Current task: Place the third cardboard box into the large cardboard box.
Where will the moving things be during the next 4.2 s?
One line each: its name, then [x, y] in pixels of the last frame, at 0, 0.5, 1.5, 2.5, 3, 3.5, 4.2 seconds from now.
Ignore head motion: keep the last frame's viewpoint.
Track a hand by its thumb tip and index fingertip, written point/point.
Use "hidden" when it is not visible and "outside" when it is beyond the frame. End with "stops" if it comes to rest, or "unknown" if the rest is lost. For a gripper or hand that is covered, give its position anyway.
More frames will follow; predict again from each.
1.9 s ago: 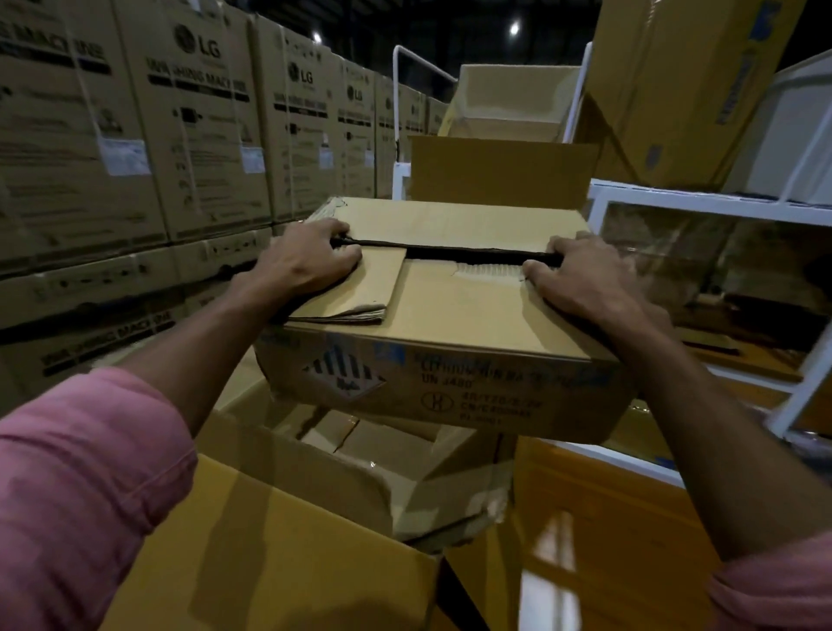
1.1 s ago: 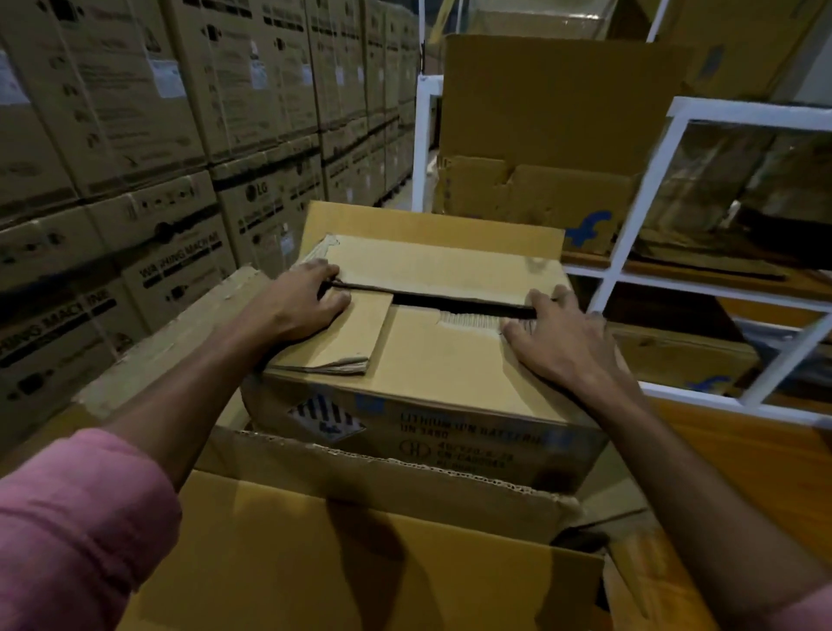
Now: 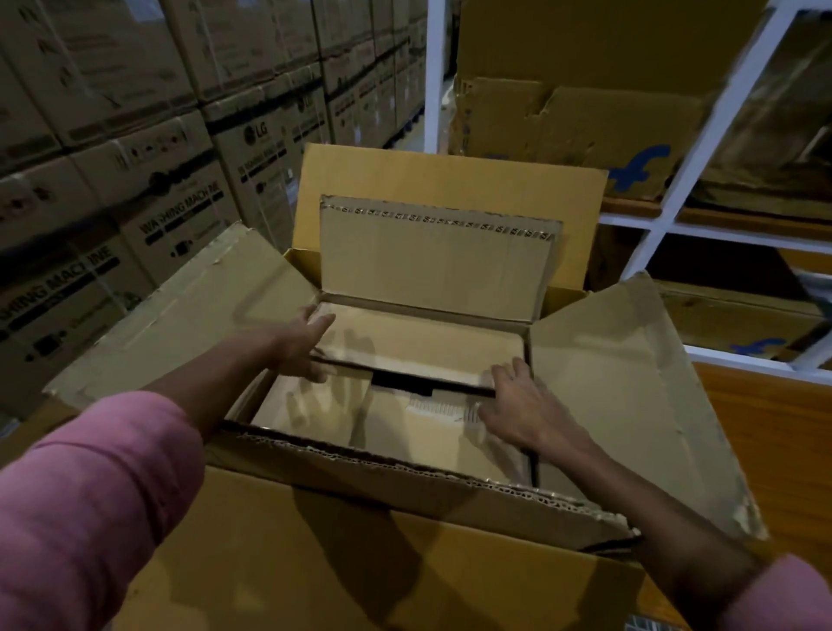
brown lithium battery cardboard box: [403, 397] [399, 404] [413, 399] [406, 392] [408, 381] [401, 400] [413, 400]
left hand: [322, 376]/[329, 308] [338, 387]/[340, 349] [426, 364]/[420, 351] [314, 388]/[289, 372] [357, 383]/[345, 357] [352, 451]/[348, 388] [351, 459]/[350, 396]
right hand: [478, 405]/[492, 374] [440, 400]/[448, 347] [464, 331]/[474, 308] [410, 403]/[415, 393] [402, 440]/[377, 433] [389, 464]/[386, 440] [515, 423]/[523, 397]

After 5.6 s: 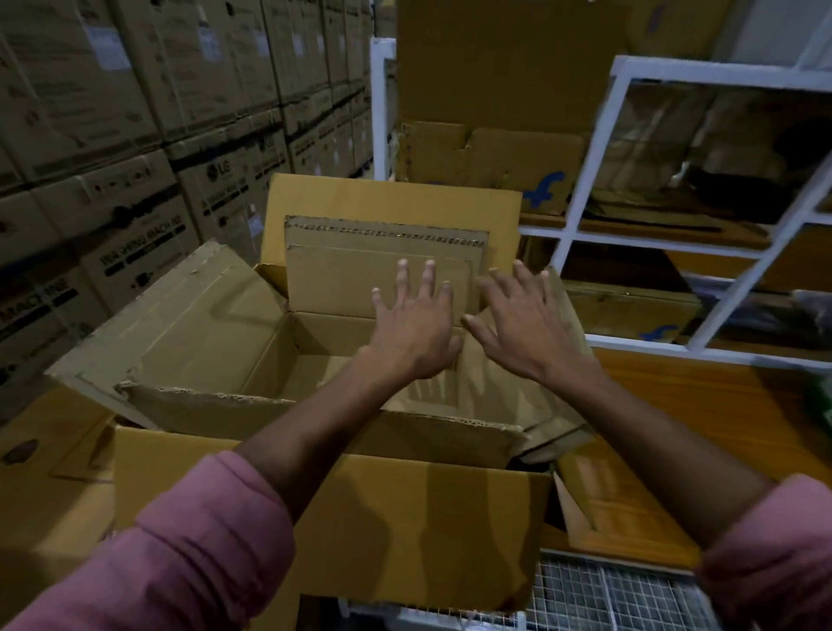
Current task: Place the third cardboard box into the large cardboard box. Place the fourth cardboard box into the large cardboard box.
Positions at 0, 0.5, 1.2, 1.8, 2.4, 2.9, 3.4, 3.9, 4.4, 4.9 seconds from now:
green and white CM-1 tape box: hidden outside outside outside outside outside outside [764, 434] [765, 439] [831, 317]
left hand: [461, 331]/[446, 279] [726, 365]/[717, 300] outside outside outside outside outside [801, 378]/[736, 344] [804, 379]/[748, 348] outside
right hand: [466, 314]/[479, 277] [750, 340]/[734, 304] outside outside outside outside outside outside outside outside

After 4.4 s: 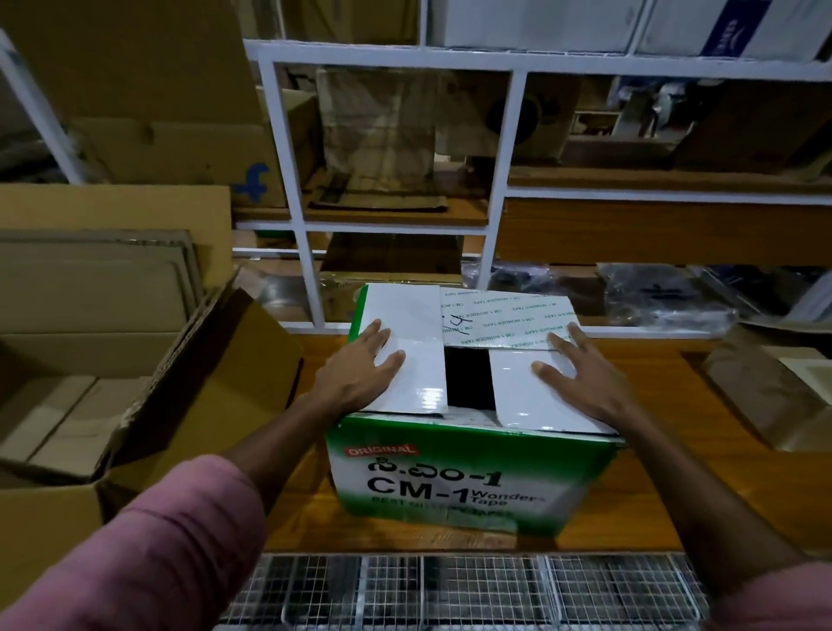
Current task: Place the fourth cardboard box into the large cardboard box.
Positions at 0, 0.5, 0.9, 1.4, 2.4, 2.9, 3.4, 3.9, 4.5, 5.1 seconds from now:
green and white CM-1 tape box: [468, 410] [475, 287] [430, 188] [213, 94] outside outside [3, 338] [6, 339] [52, 364] [32, 370]
left hand: [403, 351]/[388, 326] [409, 247]/[386, 204] [333, 113]/[302, 61] outside outside outside outside outside outside outside
right hand: [537, 362]/[550, 331] [562, 255]/[585, 213] [536, 116]/[566, 64] outside outside outside/[23, 246] outside/[31, 266] outside/[27, 267] [6, 330]/[60, 304] outside

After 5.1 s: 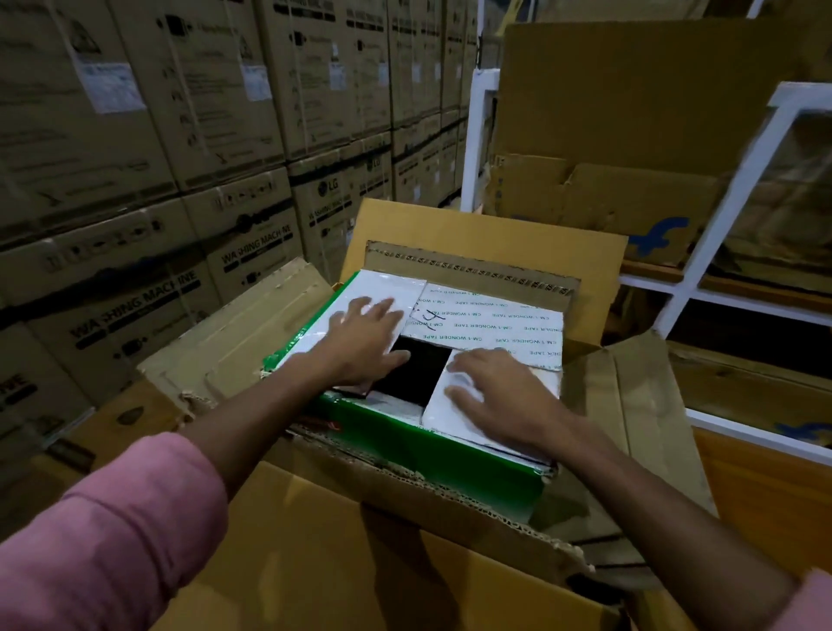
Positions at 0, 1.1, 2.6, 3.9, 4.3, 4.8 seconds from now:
green and white CM-1 tape box: [422, 390] [453, 394] [435, 398] [442, 381] [436, 372] [419, 361]
left hand: [409, 353]/[396, 310] [336, 348]/[333, 314] [361, 365]/[347, 345] [409, 387]/[401, 379] [420, 389]/[401, 405] [417, 259]/[393, 288]
right hand: [449, 387]/[450, 375] [347, 370]/[344, 355] [440, 315]/[459, 286] [538, 400]/[555, 389] [535, 409]/[551, 398] [579, 289]/[546, 325]

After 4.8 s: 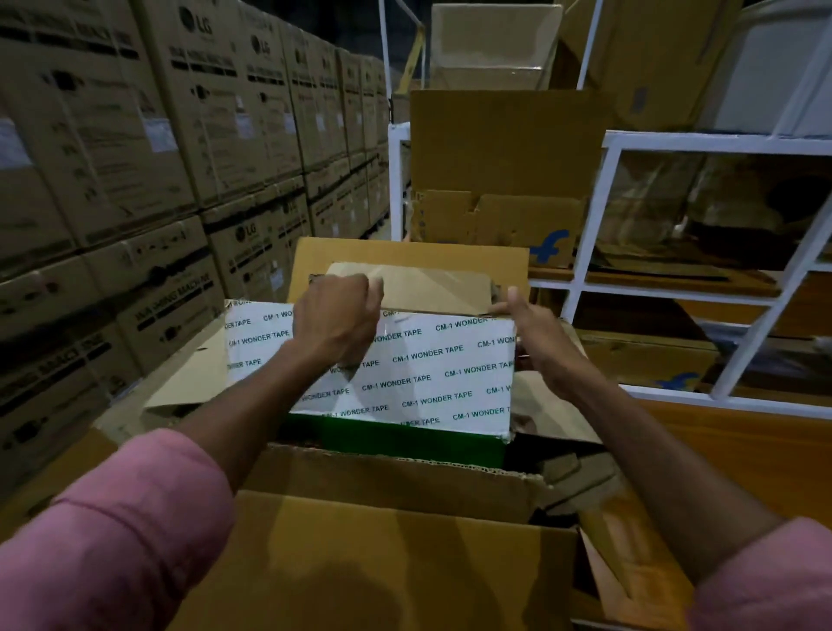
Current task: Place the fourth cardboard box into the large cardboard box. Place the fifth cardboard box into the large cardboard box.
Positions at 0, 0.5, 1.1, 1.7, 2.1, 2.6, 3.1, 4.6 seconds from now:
green and white CM-1 tape box: [370, 384] [375, 391] [552, 358] stops
left hand: [376, 278]/[356, 305] [387, 401]/[373, 404] [528, 388]/[512, 361] [831, 517]/[806, 450] outside outside outside outside
right hand: [504, 285]/[484, 318] [418, 436]/[417, 434] [532, 378]/[524, 358] outside outside outside outside outside

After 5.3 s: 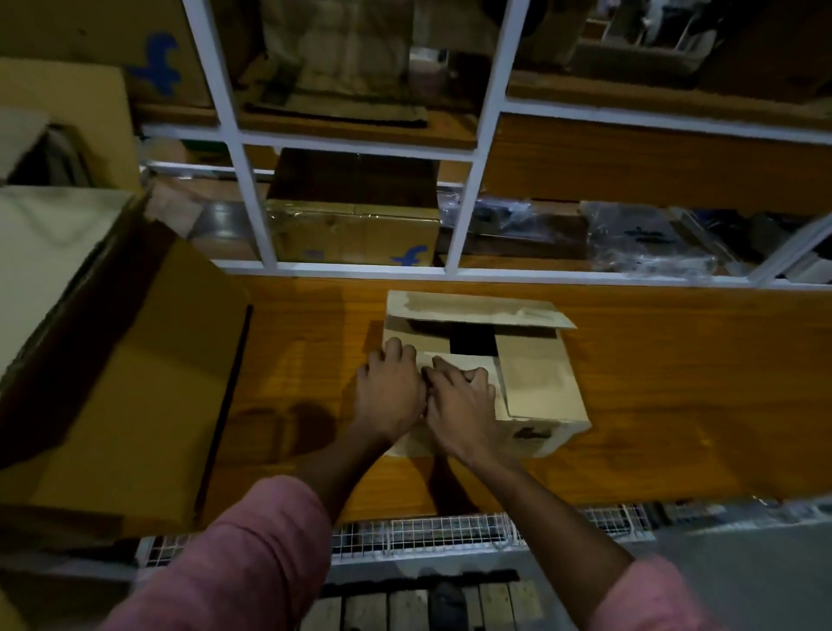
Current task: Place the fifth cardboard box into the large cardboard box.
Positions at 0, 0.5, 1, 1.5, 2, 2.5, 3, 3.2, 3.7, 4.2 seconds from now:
small brown Pico cardboard box: [481, 375] [470, 376] [465, 379] [455, 404] [444, 421] [399, 260] [108, 75] outside outside outside
left hand: [422, 375]/[407, 356] [441, 360]/[421, 316] [439, 370]/[420, 336] [423, 404]/[403, 365] [409, 429]/[387, 385] [342, 267]/[309, 199] outside outside outside outside
right hand: [428, 389]/[424, 374] [494, 339]/[501, 320] [513, 362]/[521, 340] [504, 403]/[520, 367] [497, 433]/[510, 388] [488, 273]/[505, 215] outside outside outside outside

